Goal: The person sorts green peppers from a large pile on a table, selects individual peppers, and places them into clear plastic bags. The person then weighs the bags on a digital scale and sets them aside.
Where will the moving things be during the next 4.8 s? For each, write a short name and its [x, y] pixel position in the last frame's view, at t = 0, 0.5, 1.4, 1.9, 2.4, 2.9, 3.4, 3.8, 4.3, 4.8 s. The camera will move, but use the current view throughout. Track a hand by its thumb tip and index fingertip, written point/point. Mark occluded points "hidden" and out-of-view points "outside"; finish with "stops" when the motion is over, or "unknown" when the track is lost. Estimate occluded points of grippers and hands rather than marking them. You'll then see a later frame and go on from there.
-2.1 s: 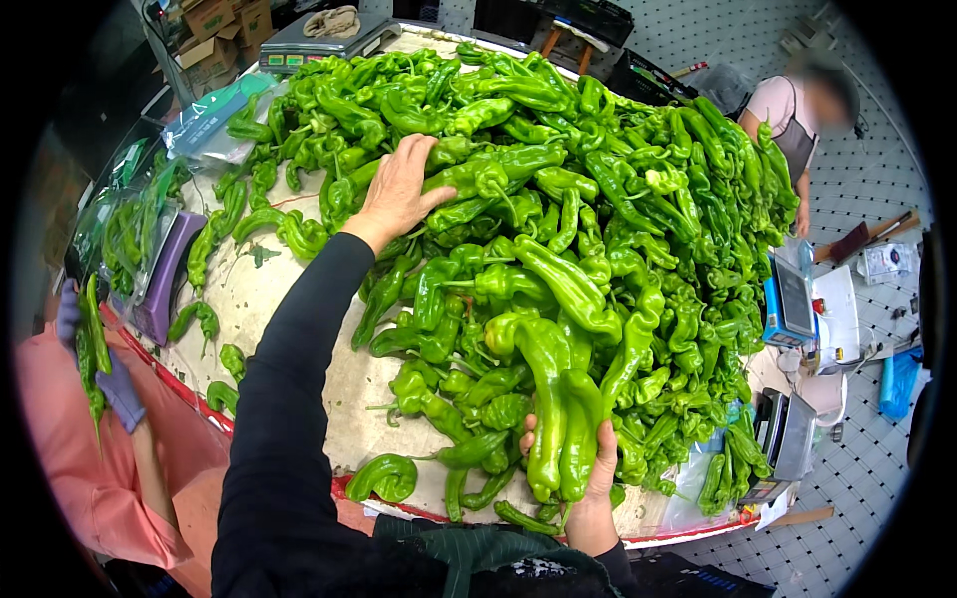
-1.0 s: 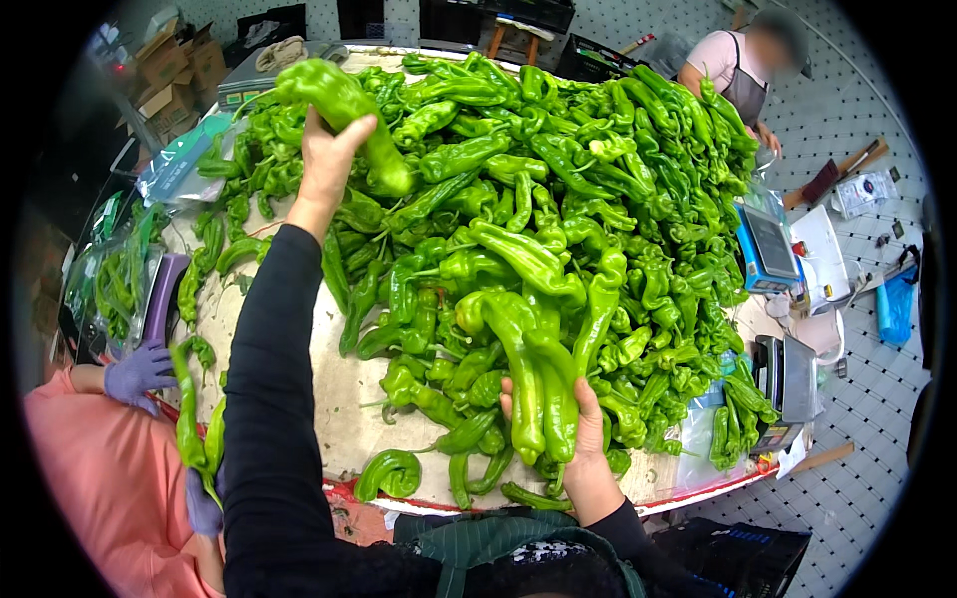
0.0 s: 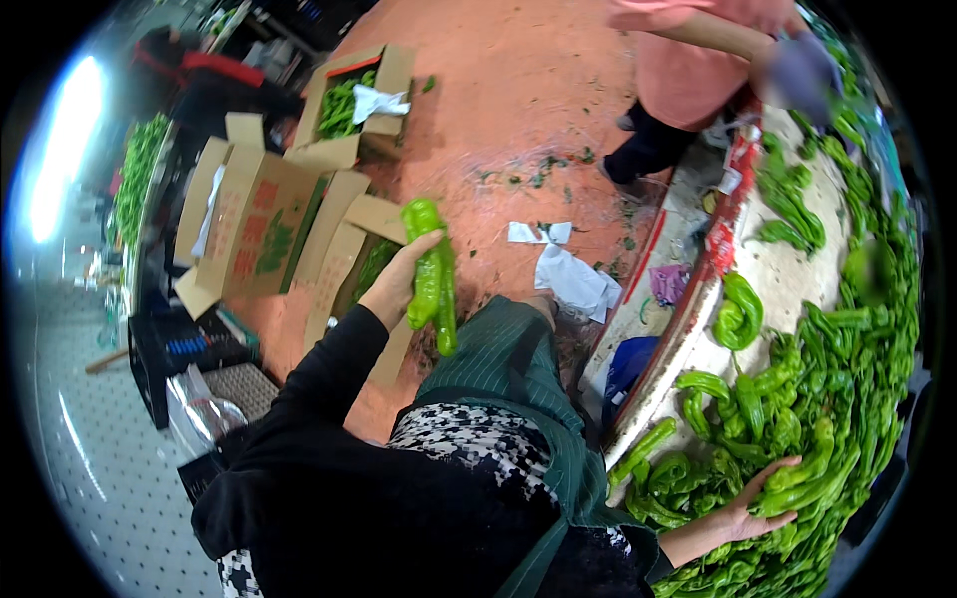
bunch of light green peppers: [800, 475] [786, 477] [770, 474] [745, 481] [750, 488] [729, 557] [720, 569] [708, 563] outside outside
pair of light green peppers: [431, 274] [362, 290] hidden hidden hidden hidden hidden hidden hidden hidden
large dark green pepper: hidden hidden hidden [818, 286] [885, 308] [846, 418] [831, 472] [780, 519] [695, 579] outside
left hand: [440, 238]/[452, 249] [345, 288]/[353, 288] [836, 306]/[835, 275] [839, 304]/[847, 285] [897, 367]/[899, 361] [858, 448]/[860, 449] [845, 531]/[846, 532] [775, 591]/[771, 582] outside outside
right hand: [792, 509]/[803, 477] [793, 509]/[800, 472] [772, 514]/[783, 473] [754, 515]/[759, 486] [760, 525]/[764, 499] [724, 594]/[733, 569] [719, 597]/[727, 584] [710, 587]/[725, 569] outside outside

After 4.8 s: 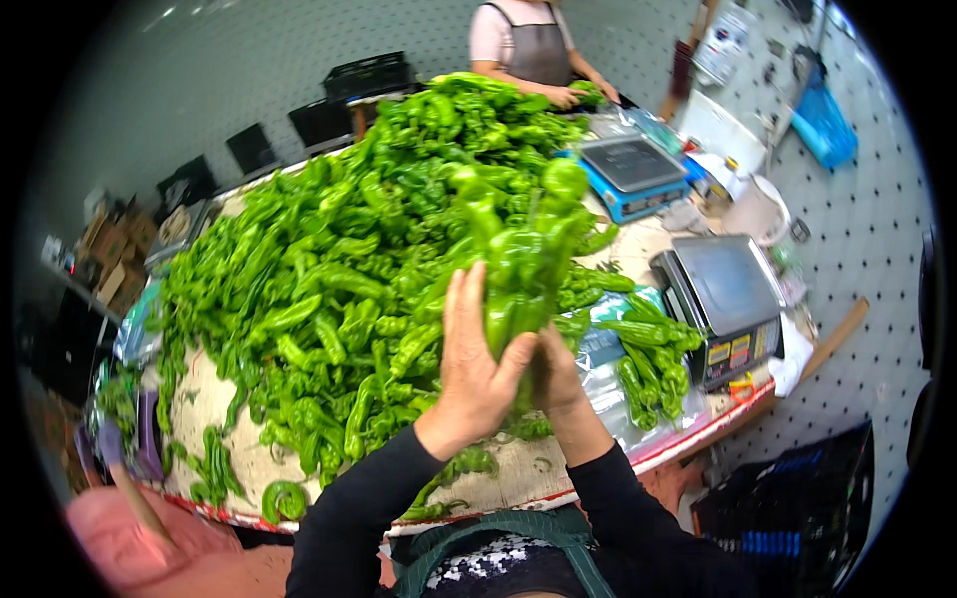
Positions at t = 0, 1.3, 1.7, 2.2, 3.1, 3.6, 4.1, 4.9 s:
bunch of light green peppers: [546, 247] [632, 194] [548, 167] [552, 174] stops
large dark green pepper: [517, 292] [473, 244] stops
long light green pepper: hidden hidden hidden hidden [566, 151] [503, 169] [512, 184] [512, 184]
slender light green pepper: hidden hidden hidden hidden hidden [581, 172] [578, 179] [593, 153]
left hand: [531, 336]/[477, 268] [617, 333]/[616, 271] [541, 369]/[535, 323] [501, 427]/[487, 393] [495, 428]/[487, 400] [504, 424]/[497, 395] [492, 429]/[483, 400] [491, 436]/[481, 408]
right hand: [538, 318]/[511, 293] [646, 207]/[629, 194] [541, 156]/[564, 135] [548, 137]/[544, 138] [555, 170]/[551, 155] [520, 206]/[516, 200] [575, 184]/[596, 183] [581, 179]/[605, 162]

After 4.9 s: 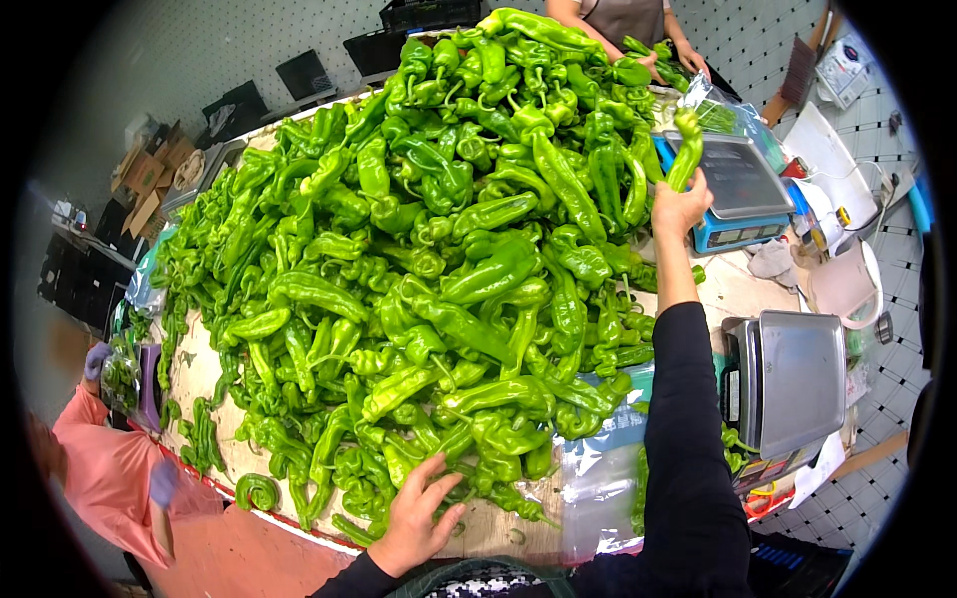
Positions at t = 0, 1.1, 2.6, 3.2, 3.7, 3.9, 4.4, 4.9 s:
slender light green pepper: [685, 154] [592, 175] stops
small bunch of green peppers: [656, 471] [656, 471] [656, 471] [667, 442] [672, 444] [657, 449] [665, 450] [719, 441]
left hand: [462, 509]/[457, 479] [299, 506]/[252, 491] [311, 496]/[281, 467] [620, 482]/[583, 450] [663, 432]/[640, 438] [656, 426]/[629, 417] [672, 444]/[648, 413] [721, 492]/[683, 401]
right hand: [661, 183]/[696, 168] [482, 455]/[475, 423] [421, 542]/[436, 520] [673, 399]/[697, 377] [686, 403]/[669, 394] [677, 423]/[678, 390] [689, 435]/[681, 399] [756, 494]/[772, 378]

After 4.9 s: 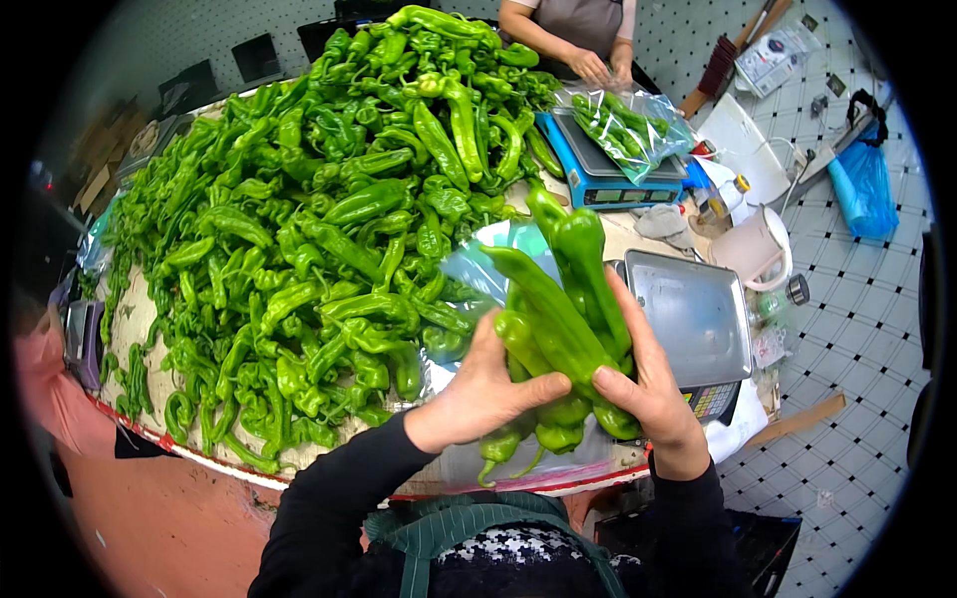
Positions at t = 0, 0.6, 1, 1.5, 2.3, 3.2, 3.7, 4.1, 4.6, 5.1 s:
small bunch of green peppers: [561, 336] [581, 385] [500, 414] [537, 403] [521, 389] [558, 361] [567, 367] [563, 355] [550, 370] [570, 366]
clear plastic bag with teal label: hidden hidden hidden [525, 333] [498, 376] [457, 383] [412, 350] [403, 373] [379, 397] [373, 423]
pair of green peppers: hidden hidden hidden hidden hidden hidden hidden hidden [483, 419] [474, 438]
left hand: [563, 382]/[531, 309] [577, 426]/[553, 365] [503, 437]/[476, 367] [552, 380]/[540, 357] [460, 390]/[463, 377] [386, 400]/[383, 395] [309, 408]/[306, 407] [390, 451]/[403, 437] [356, 489]/[359, 490] [381, 546]/[387, 530]
right hand: [594, 376]/[610, 275] [595, 414]/[612, 340] [500, 438]/[527, 386] [556, 404]/[570, 370] [545, 422]/[555, 409] [498, 421]/[521, 389] [514, 415]/[533, 402] [488, 414]/[518, 386] [477, 446]/[507, 412] [380, 497]/[364, 505]

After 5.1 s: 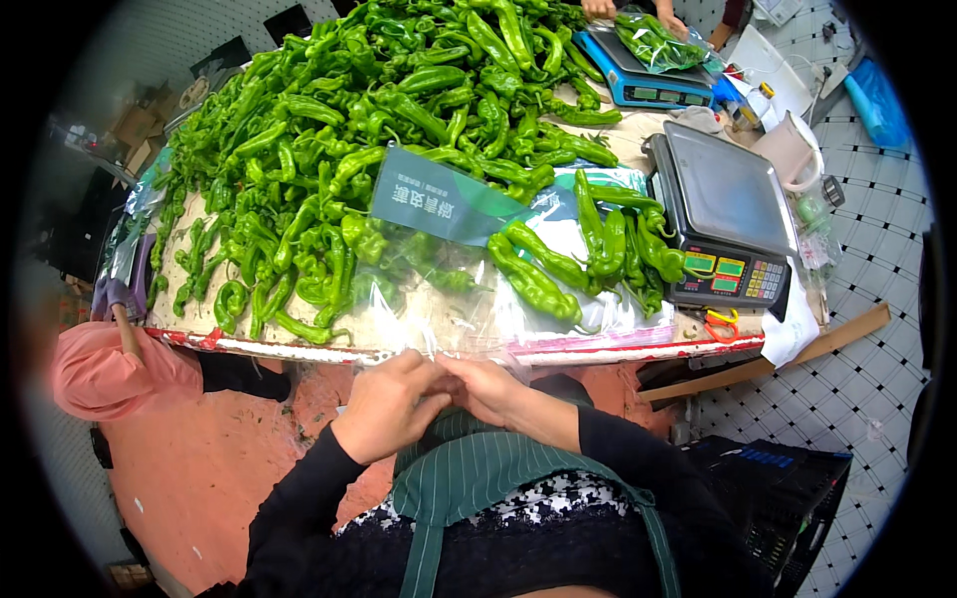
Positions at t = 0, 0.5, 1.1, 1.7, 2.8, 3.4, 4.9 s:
clear plastic bag with teal label: [437, 254] [437, 281] [419, 281] [274, 271] [560, 247] [552, 267] [513, 284]
pair of green peppers: [538, 269] [538, 269] [522, 273] [522, 278] [595, 350] [548, 255] [531, 276]
left hand: [433, 398]/[442, 374] [418, 370]/[432, 361] [339, 323]/[361, 284] [194, 285]/[188, 271] [490, 284]/[534, 208] [549, 377]/[596, 329] [510, 374]/[551, 333]
right hand: [436, 353]/[418, 366] [470, 360]/[442, 378] [538, 313]/[548, 271] [545, 320]/[537, 274] [645, 413]/[607, 364] [541, 311]/[558, 269] [587, 268]/[600, 225]

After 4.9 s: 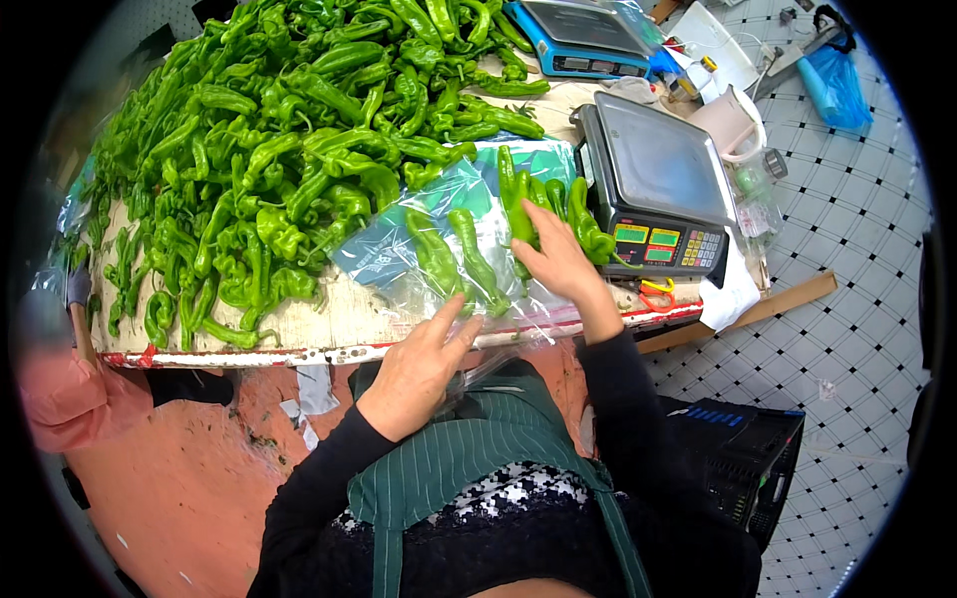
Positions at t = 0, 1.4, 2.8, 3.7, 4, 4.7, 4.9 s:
clear plastic bag with teal label: [434, 269] [440, 268] [425, 256] [420, 269] [413, 265] stops
handful of green peppers: [523, 209] [527, 191] [488, 377] [494, 357] [455, 291] [439, 239] [442, 240]
left hand: [438, 362]/[477, 318] [428, 350]/[458, 312] [405, 345]/[458, 268] [446, 350]/[475, 293] [448, 360]/[483, 302] [460, 373]/[490, 315] [427, 383]/[460, 328]
right hand: [512, 245]/[525, 200] [509, 225]/[525, 202] [549, 398]/[495, 337] [498, 386]/[508, 323] [441, 342]/[483, 288] [453, 240]/[476, 206] [463, 336]/[459, 297]

